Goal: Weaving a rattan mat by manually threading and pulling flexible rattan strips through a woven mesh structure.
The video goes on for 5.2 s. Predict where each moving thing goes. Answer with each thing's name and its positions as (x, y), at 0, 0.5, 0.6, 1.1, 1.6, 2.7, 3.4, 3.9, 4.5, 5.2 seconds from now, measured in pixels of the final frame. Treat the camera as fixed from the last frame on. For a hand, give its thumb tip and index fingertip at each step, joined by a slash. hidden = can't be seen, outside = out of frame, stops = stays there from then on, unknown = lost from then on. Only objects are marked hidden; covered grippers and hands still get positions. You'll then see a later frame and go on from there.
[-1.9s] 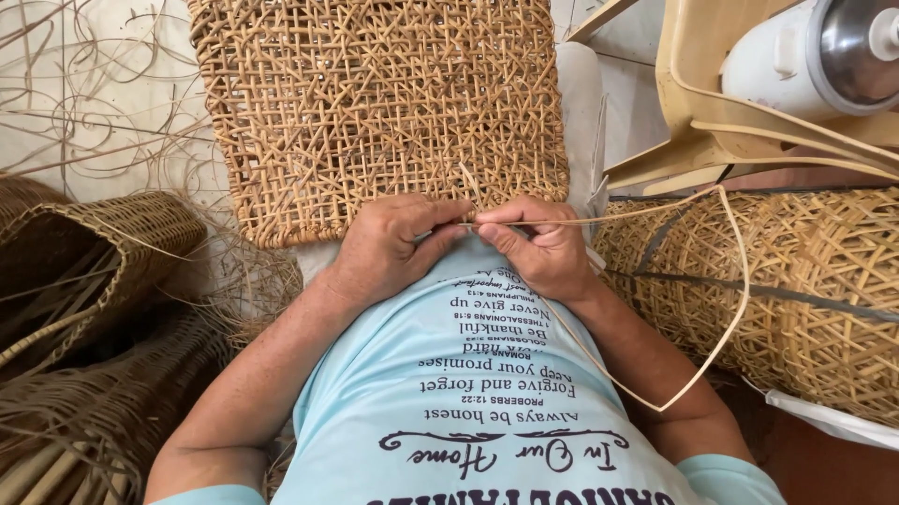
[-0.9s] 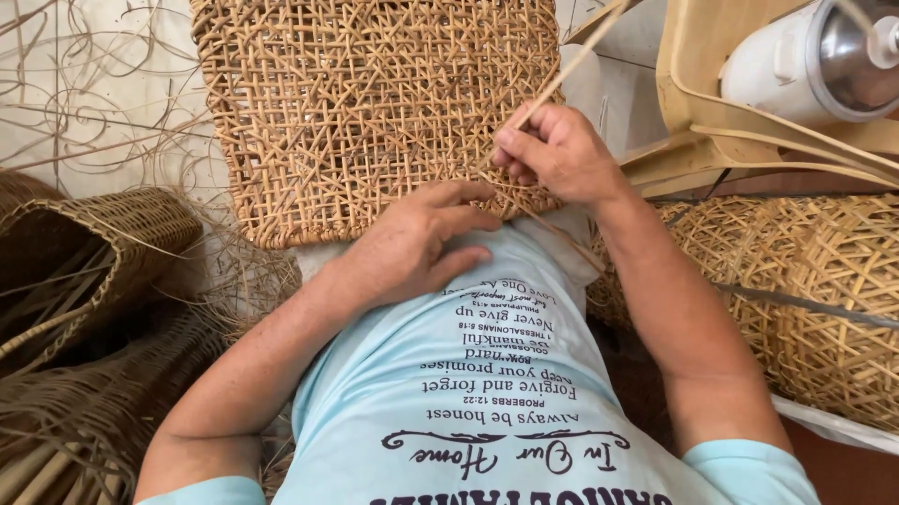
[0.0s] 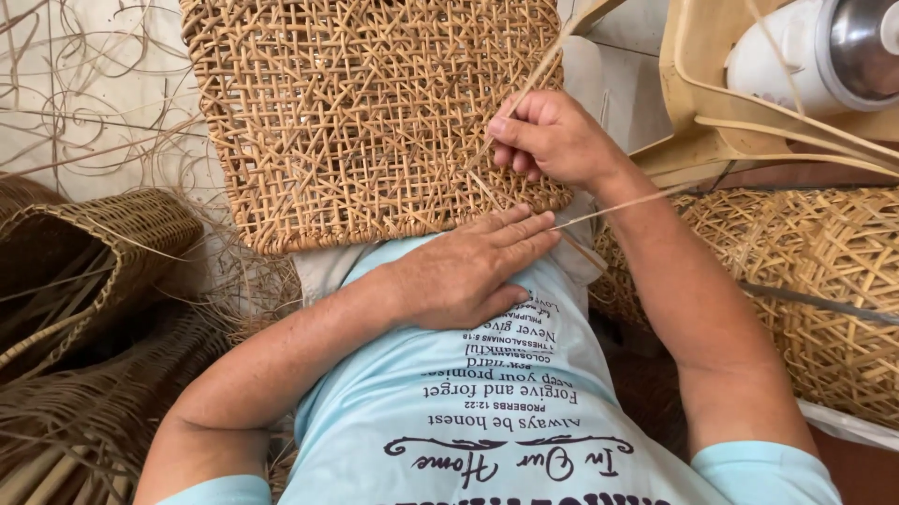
long pale rattan strip: (541, 67) (477, 50) (468, 49) (471, 42) (671, 335) (636, 282) (625, 290) (634, 291) (644, 277) (694, 225)
left hand: (528, 298)/(558, 235) (537, 298)/(574, 217) (543, 294)/(576, 209) (539, 302)/(576, 230) (535, 300)/(560, 268) (448, 162)/(440, 165) (462, 155)/(438, 151) (455, 149)/(426, 149) (430, 160)/(429, 156) (427, 167)/(432, 165)
right hand: (489, 126)/(495, 144) (458, 117)/(475, 137) (456, 114)/(473, 132) (454, 125)/(475, 139) (470, 171)/(469, 168) (468, 184)/(477, 183) (468, 189)/(484, 191) (474, 191)/(476, 191) (474, 187)/(478, 184) (471, 175)/(475, 174)

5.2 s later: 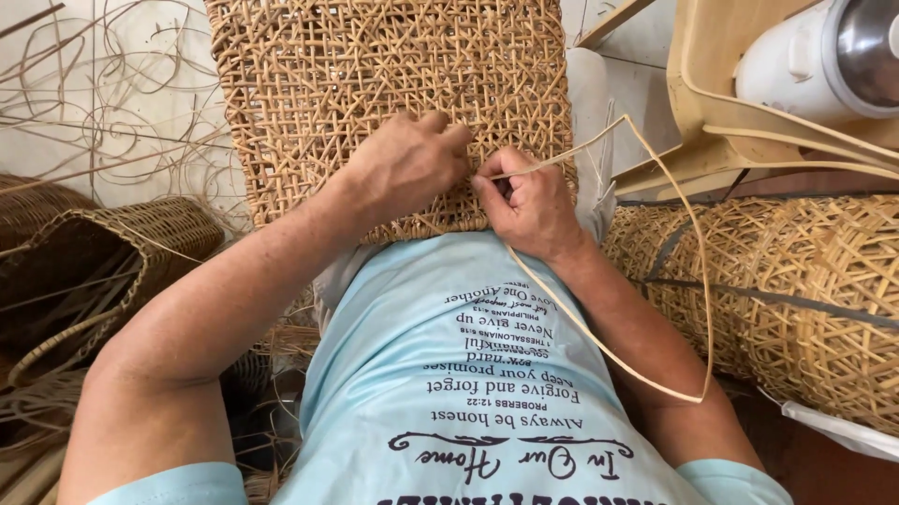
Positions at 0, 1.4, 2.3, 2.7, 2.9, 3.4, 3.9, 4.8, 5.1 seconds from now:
long pale rattan strip: (694, 224) (872, 226) (849, 222) (817, 199) (831, 200) (808, 167) (498, 57) (465, 56) (459, 55)
left hand: (433, 171)/(438, 169) (460, 192)/(456, 161) (468, 164)/(471, 136) (465, 172)/(472, 155) (459, 180)/(455, 140) (513, 288)/(534, 217) (523, 295)/(548, 226) (537, 284)/(564, 220) (544, 290)/(571, 227)
right hand: (475, 177)/(478, 177) (535, 120)/(532, 131) (525, 145)/(524, 151) (514, 150)/(509, 154) (520, 147)/(512, 147) (512, 132)/(510, 147) (473, 113)/(482, 137) (454, 103)/(471, 118) (451, 114)/(458, 100)

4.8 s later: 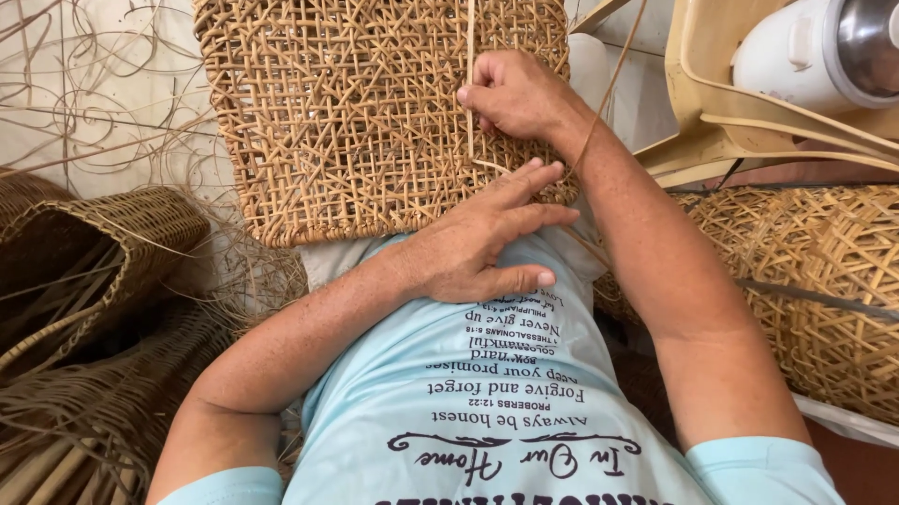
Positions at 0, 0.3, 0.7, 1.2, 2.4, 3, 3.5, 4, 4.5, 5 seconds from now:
long pale rattan strip: (471, 42) (464, 41) (471, 36) (492, 42) (495, 38) (535, 43) (532, 40) (533, 39) (549, 50) (540, 43)
left hand: (549, 281)/(575, 215) (555, 286)/(581, 222) (552, 277)/(577, 232) (550, 277)/(580, 241) (479, 178)/(465, 152) (479, 164)/(459, 151) (476, 170)/(465, 148) (482, 167)/(461, 157) (474, 173)/(461, 163) (479, 180)/(456, 167)
right hand: (459, 92)/(476, 107) (455, 103)/(463, 88) (459, 99)/(464, 80) (471, 101)/(471, 90) (468, 105)/(478, 95) (492, 94)/(499, 89) (498, 80)/(506, 75) (497, 81)/(504, 77) (497, 112)/(506, 111) (494, 99)/(502, 96)

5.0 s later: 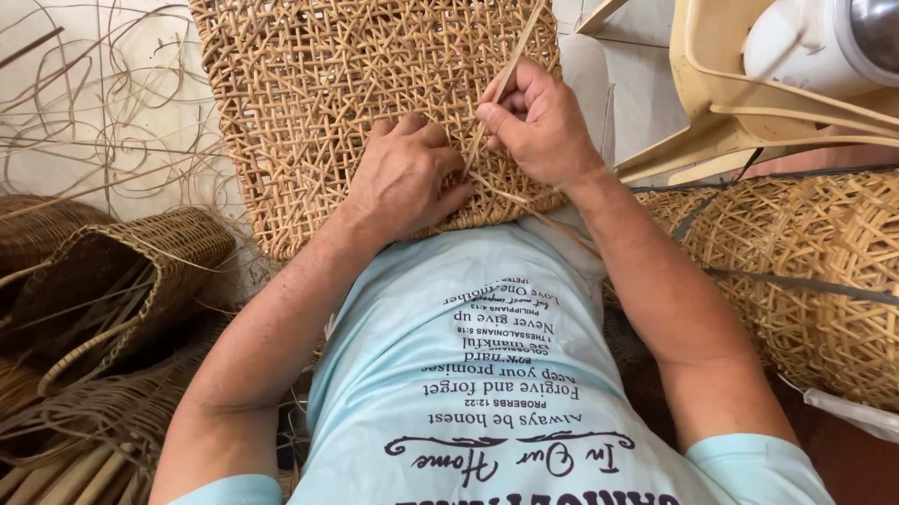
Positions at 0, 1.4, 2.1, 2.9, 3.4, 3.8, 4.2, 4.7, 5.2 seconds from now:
long pale rattan strip: (520, 49) (511, 48) (712, 138) (762, 171) (648, 253) (777, 148) (713, 174) (773, 175) (705, 164)
left hand: (472, 185)/(450, 174) (443, 157)/(444, 153) (426, 171)/(426, 151) (434, 177)/(435, 162) (448, 166)/(441, 136) (453, 166)/(451, 149) (445, 174)/(442, 165) (451, 164)/(451, 150) (451, 170)/(443, 160)
right hand: (479, 106)/(486, 103) (479, 95)/(484, 96) (477, 137)/(475, 135) (487, 141)/(473, 143) (490, 126)/(479, 124) (489, 135)/(479, 131) (488, 151)/(477, 149) (482, 144)/(478, 136) (479, 148)/(471, 141)

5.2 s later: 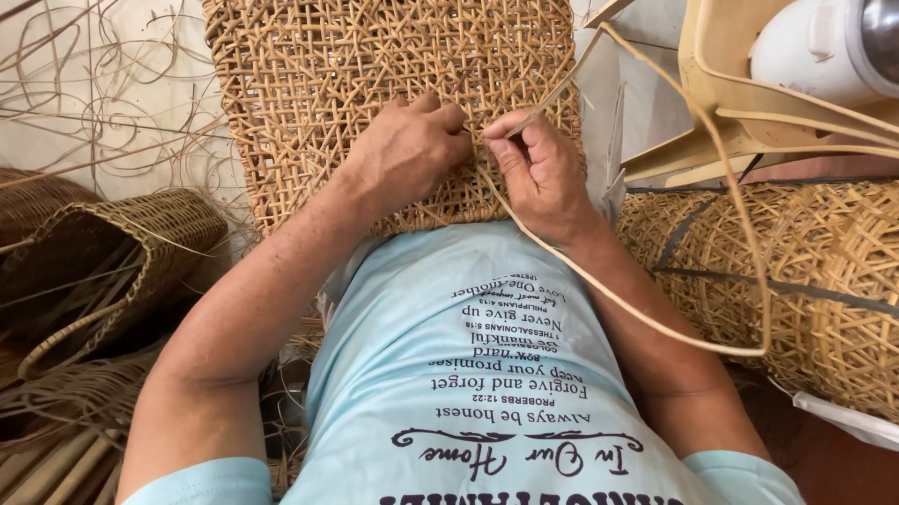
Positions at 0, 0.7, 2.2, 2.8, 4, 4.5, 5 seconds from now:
long pale rattan strip: (726, 166) (711, 173) (696, 255) (691, 258) (702, 261) (582, 311) (593, 274)
left hand: (462, 161)/(454, 152) (471, 158)/(454, 148) (451, 167)/(451, 161) (456, 161)/(454, 161) (453, 178)/(459, 145) stops
right hand: (496, 140)/(488, 133) (498, 140)/(488, 132) (505, 170)/(496, 165) (504, 170)/(494, 166) (491, 170)/(482, 168) (483, 181)/(470, 182) (499, 188)/(485, 189)

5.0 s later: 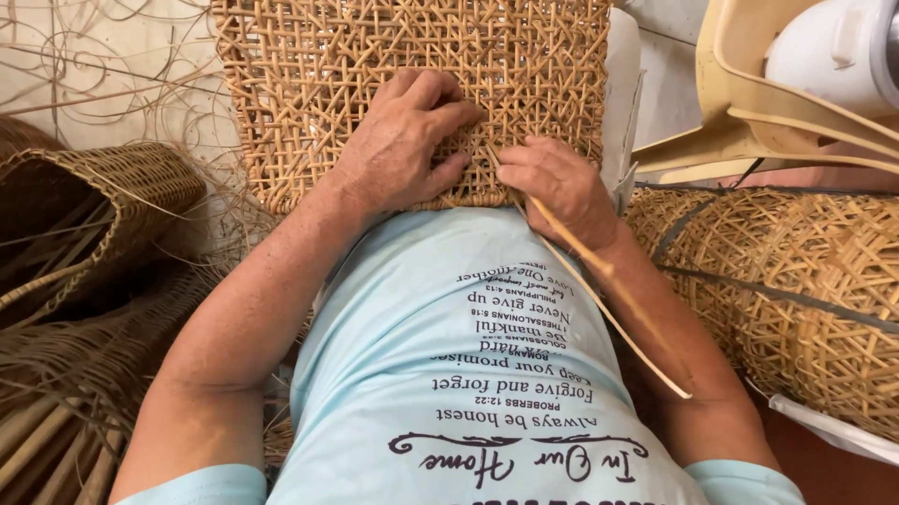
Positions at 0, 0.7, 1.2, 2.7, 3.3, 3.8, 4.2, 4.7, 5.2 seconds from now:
long pale rattan strip: (604, 269) (612, 268) (842, 250) (808, 264) (823, 213) (805, 233) (797, 242) outside (619, 54)
left hand: (462, 156)/(478, 114) (470, 163)/(485, 121) (454, 182)/(456, 154) (485, 230)/(483, 214) (491, 230)/(491, 212) (491, 240)/(494, 224) (494, 240)/(496, 232) (473, 212)/(472, 160) (486, 205)/(482, 174)
right hand: (514, 172)/(499, 171) (520, 172)/(499, 174) (571, 127)/(567, 128) (530, 209)/(523, 201) (540, 186)/(530, 178) (538, 195)/(532, 186) (538, 198)/(532, 189) (571, 136)/(567, 127) (548, 104)/(549, 96)

